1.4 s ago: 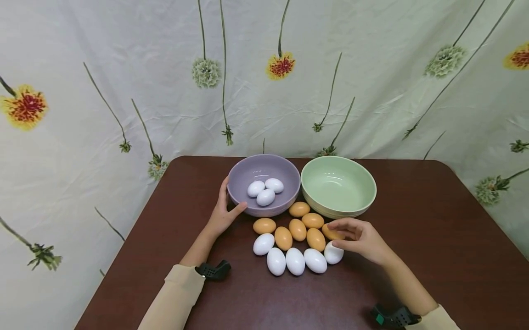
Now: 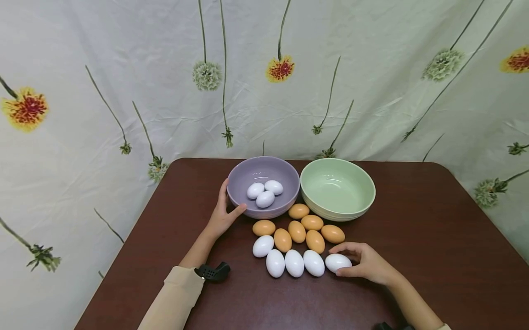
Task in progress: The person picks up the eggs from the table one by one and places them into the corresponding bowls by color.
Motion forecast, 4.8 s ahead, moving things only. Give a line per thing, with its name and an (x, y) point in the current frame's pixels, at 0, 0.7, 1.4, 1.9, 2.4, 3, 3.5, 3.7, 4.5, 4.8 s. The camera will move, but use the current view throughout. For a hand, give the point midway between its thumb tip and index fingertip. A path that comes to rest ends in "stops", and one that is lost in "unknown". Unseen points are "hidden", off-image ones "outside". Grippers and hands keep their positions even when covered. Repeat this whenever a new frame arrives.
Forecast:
white egg: (338, 263) (338, 261) (327, 240) (310, 225) (295, 209) (275, 193) (264, 193) (261, 194) (259, 199) (259, 201)
right hand: (322, 260) (323, 258) (311, 239) (295, 225) (280, 208) (260, 193) (249, 192) (246, 193) (244, 199) (243, 202)

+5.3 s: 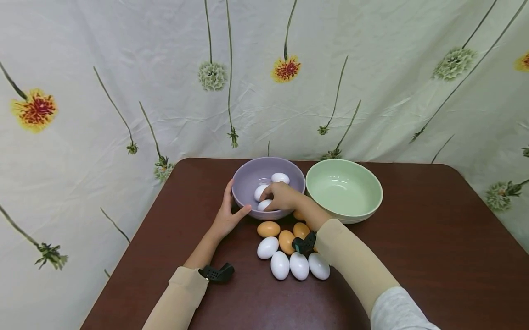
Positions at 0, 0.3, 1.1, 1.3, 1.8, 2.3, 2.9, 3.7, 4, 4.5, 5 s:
right hand: (252, 206) (253, 206) (251, 197) (255, 195) (268, 196) (282, 205) (295, 223) (310, 248) (310, 257) (312, 260) (309, 266)

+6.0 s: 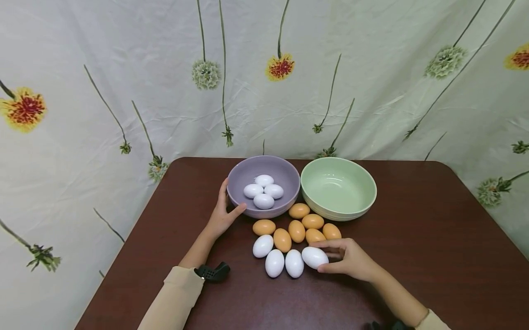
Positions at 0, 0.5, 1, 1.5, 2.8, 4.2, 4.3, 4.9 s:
white egg: (315, 258) (310, 247) (305, 233) (296, 214) (275, 189) (265, 192) (264, 192) (265, 198)
right hand: (304, 256) (300, 246) (295, 232) (285, 213) (264, 188) (251, 191) (251, 192) (252, 199)

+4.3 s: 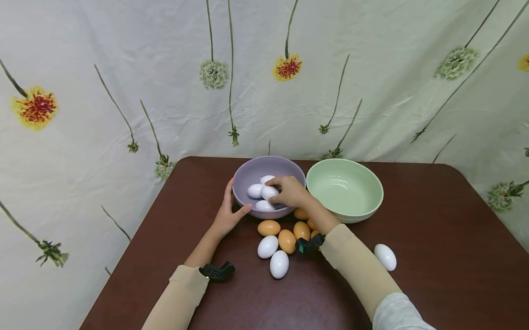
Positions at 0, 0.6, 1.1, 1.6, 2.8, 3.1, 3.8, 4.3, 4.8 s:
white egg: (385, 257) (385, 257) (385, 257) (385, 257) (385, 257) (385, 257) (385, 257) (385, 257) (458, 258)
right hand: (256, 192) (257, 199) (257, 199) (262, 191) (332, 187) (357, 192) (427, 219) (439, 230) (435, 235)

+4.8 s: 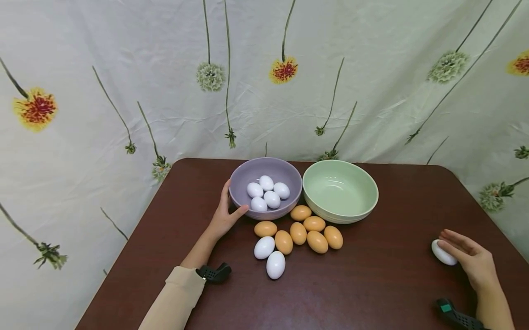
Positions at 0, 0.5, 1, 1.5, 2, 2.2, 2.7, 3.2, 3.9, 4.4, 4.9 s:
white egg: (445, 252) (445, 252) (424, 231) (392, 203) (361, 185) (349, 182) (322, 176) (295, 179) (266, 188) (263, 192) (265, 197)
right hand: (429, 235) (422, 238) (403, 219) (372, 194) (342, 179) (332, 174) (305, 170) (277, 173) (247, 186) (243, 192) (246, 195)

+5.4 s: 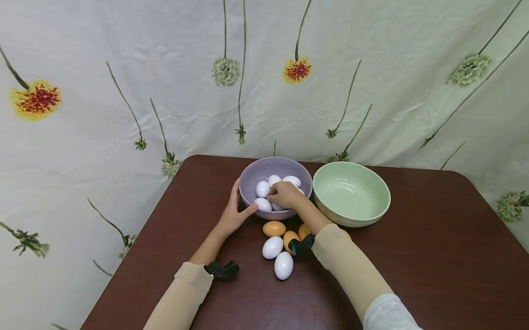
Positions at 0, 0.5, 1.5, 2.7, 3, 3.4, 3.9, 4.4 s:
right hand: (258, 198) (257, 186) (262, 207) (266, 258) (269, 265) (272, 274) (273, 276) (273, 271)

